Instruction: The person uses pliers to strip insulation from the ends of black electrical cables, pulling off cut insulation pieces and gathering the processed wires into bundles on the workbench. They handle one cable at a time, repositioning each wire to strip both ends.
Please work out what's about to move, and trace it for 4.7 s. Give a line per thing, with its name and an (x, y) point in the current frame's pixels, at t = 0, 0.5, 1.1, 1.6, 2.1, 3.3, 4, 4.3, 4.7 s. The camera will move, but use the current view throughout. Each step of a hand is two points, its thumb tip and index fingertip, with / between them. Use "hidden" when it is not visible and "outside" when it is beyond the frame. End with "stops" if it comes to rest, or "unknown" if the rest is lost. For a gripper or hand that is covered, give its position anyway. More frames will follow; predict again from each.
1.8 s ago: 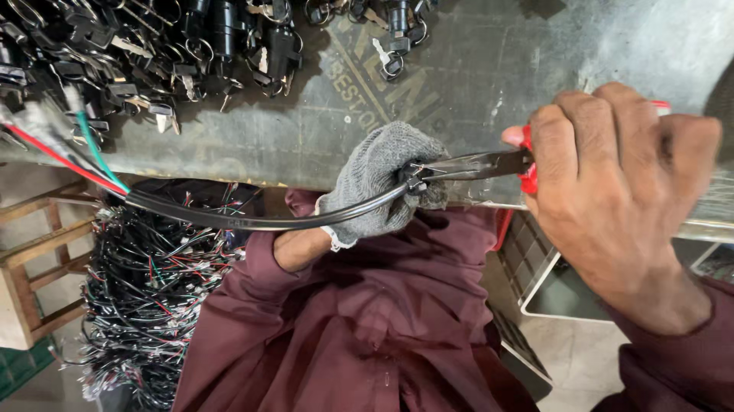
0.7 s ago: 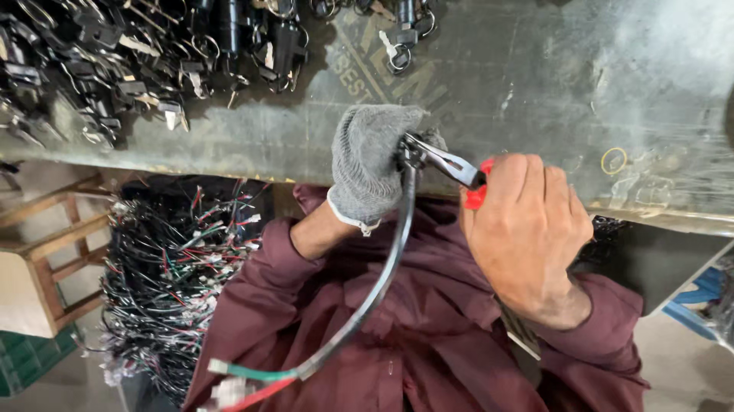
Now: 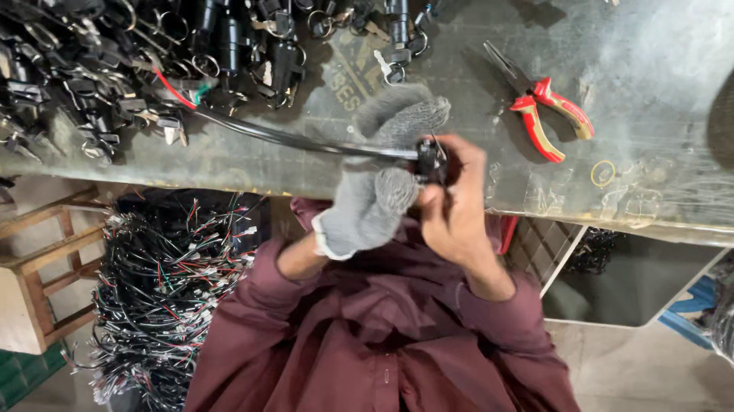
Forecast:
red and yellow needle-nose pliers: (539, 101) (539, 101) (539, 101) (539, 101) (539, 101) (527, 106) (460, 175) (453, 178) (456, 187)
black cable with ignition switch: (304, 143) (286, 162) (310, 125) (300, 120) (327, 159) (452, 81) (526, 125) (515, 101) (531, 112)
left hand: (409, 187)/(407, 165) (416, 188)/(416, 161) (432, 180)/(423, 124) (409, 186)/(411, 123) (437, 214)/(453, 175) (397, 157)/(411, 130) (402, 228)/(412, 171) (436, 210)/(425, 145) (422, 210)/(419, 151)
right hand: (425, 184)/(447, 135) (437, 192)/(435, 155) (441, 183)/(440, 149) (426, 180)/(427, 148) (438, 198)/(420, 180) (510, 118)/(555, 101) (421, 163)/(463, 162) (438, 179)/(447, 159) (441, 183)/(453, 169)

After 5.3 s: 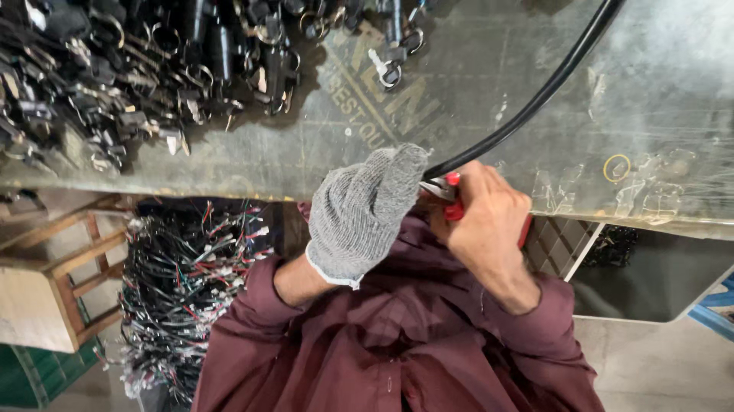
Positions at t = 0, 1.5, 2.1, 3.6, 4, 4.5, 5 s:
red and yellow needle-nose pliers: (452, 196) (464, 116) stops
black cable with ignition switch: hidden hidden (509, 147) (560, 288) (586, 220) (312, 177) (293, 134)
left hand: (398, 201)/(408, 161) (305, 149)/(254, 55) (441, 230)/(457, 197) (508, 306)/(501, 247) (419, 287)/(453, 272) (414, 184)/(404, 152) (414, 205)/(385, 125)

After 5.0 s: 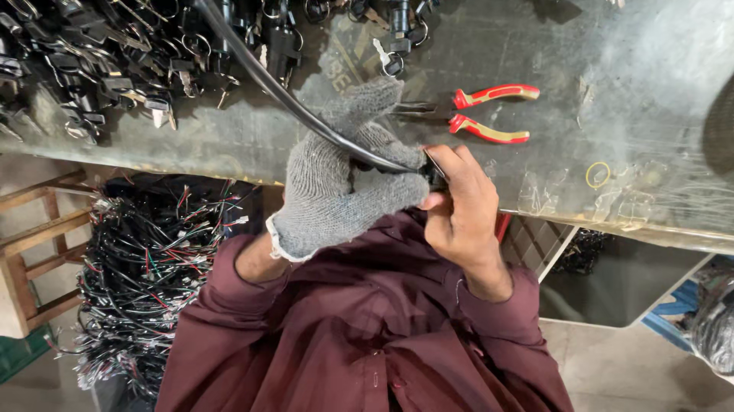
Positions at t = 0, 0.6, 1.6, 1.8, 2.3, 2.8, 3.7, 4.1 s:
red and yellow needle-nose pliers: (461, 112) (461, 112) (461, 112) (461, 112) (462, 119) (466, 169) (458, 186) (441, 192)
black cable with ignition switch: (298, 111) (323, 94) (337, 174) (351, 61) (441, 71) (547, 128) (525, 100) (512, 99)
left hand: (416, 191)/(393, 109) (406, 191)/(407, 157) (423, 229)/(435, 203) (430, 185)/(442, 157) (398, 152)/(410, 127) (408, 213)/(421, 191) (408, 189)/(420, 143) (408, 186)/(423, 134)
right hand: (430, 181)/(430, 143) (432, 171)/(430, 160) (424, 220)/(394, 190) (460, 160)/(442, 142) (438, 137)/(481, 95) (437, 164)/(461, 153) (434, 182)/(466, 171) (420, 188)/(445, 170)

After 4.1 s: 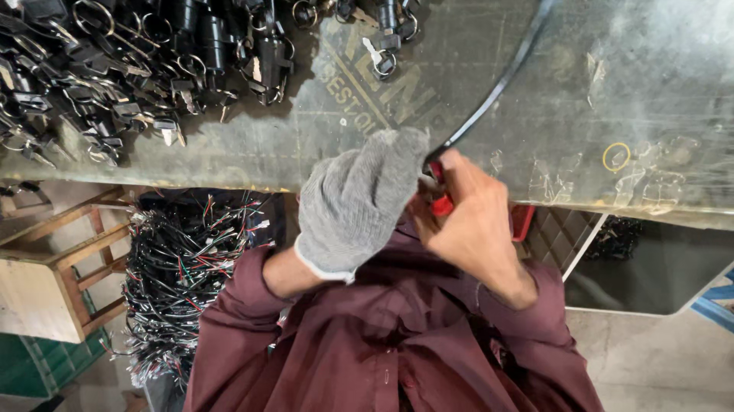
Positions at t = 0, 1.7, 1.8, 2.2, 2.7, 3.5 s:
red and yellow needle-nose pliers: (439, 190) (454, 93) stops
black cable with ignition switch: hidden hidden hidden (524, 140) (512, 242) (281, 108)
left hand: (401, 187)/(408, 134) (329, 146)/(305, 65) (330, 130)/(295, 26) (422, 193)/(446, 157) (436, 275)/(424, 257) (374, 172)/(374, 154)

